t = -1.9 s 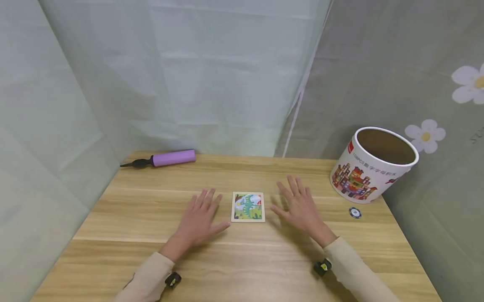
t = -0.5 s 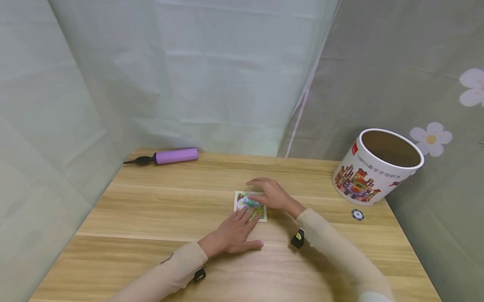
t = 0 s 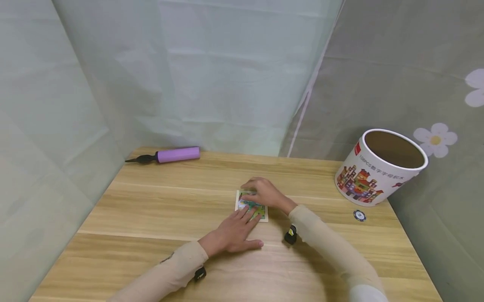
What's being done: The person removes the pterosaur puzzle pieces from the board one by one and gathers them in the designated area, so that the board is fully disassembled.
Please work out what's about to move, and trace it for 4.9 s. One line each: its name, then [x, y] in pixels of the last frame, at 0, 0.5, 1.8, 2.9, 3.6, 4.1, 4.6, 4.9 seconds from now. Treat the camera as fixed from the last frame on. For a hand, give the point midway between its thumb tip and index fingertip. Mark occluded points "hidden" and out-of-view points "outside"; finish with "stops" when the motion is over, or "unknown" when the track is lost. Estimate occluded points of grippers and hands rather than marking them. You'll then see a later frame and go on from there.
puzzle piece with dark green leaf and white cloud: [242, 195] [243, 196] [243, 197] [243, 198] [265, 187] [278, 192] [280, 196] [280, 197]
right hand: [232, 193] [231, 197] [231, 196] [232, 193] [256, 181] [269, 186] [271, 190] [271, 193]

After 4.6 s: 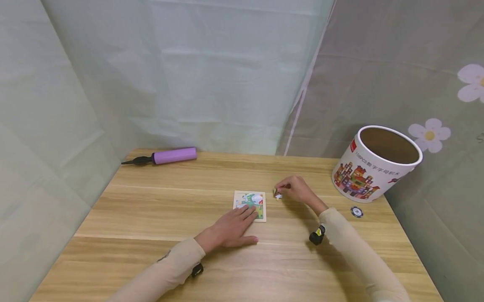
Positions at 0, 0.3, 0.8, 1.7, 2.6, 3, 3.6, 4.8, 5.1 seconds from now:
puzzle piece with teal pterosaur head on pale sky: [250, 197] [250, 197] [250, 197] [250, 197] [249, 198] [249, 198] [249, 197] [255, 192] [270, 191]
right hand: [269, 189] [268, 192] [265, 188] [240, 191] [235, 198] [235, 198] [236, 197] [245, 187] [259, 186]

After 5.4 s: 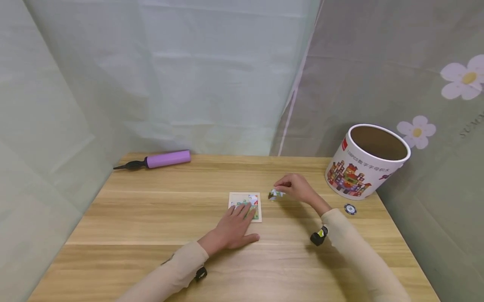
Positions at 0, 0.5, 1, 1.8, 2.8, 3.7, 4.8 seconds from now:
puzzle piece with white cloud and red spot: [254, 199] [254, 199] [254, 199] [254, 199] [254, 199] [254, 198] [270, 194]
right hand: [267, 188] [276, 191] [274, 193] [259, 188] [241, 198] [241, 201] [260, 188]

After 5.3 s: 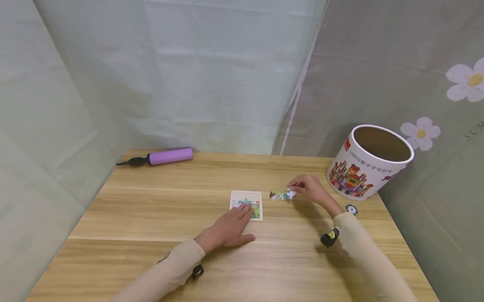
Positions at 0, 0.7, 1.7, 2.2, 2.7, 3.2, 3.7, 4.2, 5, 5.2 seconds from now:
right hand: [282, 188] [288, 192] [277, 188] [257, 190] [238, 193] [228, 199] stops

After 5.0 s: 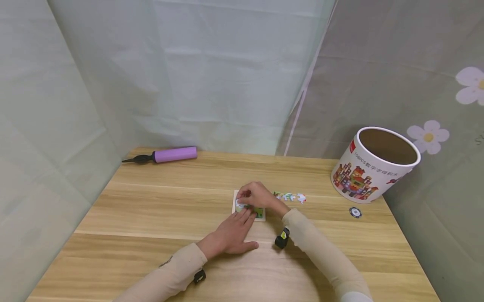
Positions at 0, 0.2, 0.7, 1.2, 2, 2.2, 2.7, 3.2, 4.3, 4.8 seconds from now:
pale blue and white puzzle edge piece: [240, 206] [240, 205] [241, 204] [254, 198] [277, 206] stops
right hand: [229, 201] [229, 201] [229, 199] [244, 194] [267, 202] [267, 204] [267, 204] [259, 199] [239, 202] [239, 202]

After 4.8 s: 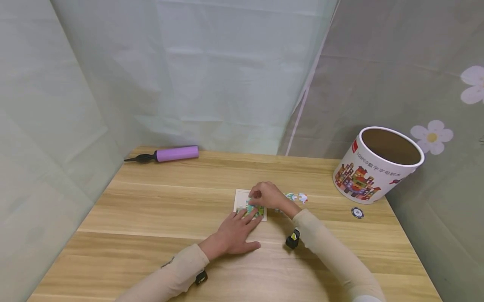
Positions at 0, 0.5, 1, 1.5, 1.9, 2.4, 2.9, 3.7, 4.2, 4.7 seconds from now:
puzzle piece with teal pterosaur body: [250, 206] [250, 206] [250, 206] [250, 206] [250, 206] [250, 204] [266, 198] [289, 208] stops
right hand: [241, 202] [241, 203] [242, 202] [242, 202] [241, 201] [242, 198] [259, 192] [281, 201] [284, 205] [284, 203]

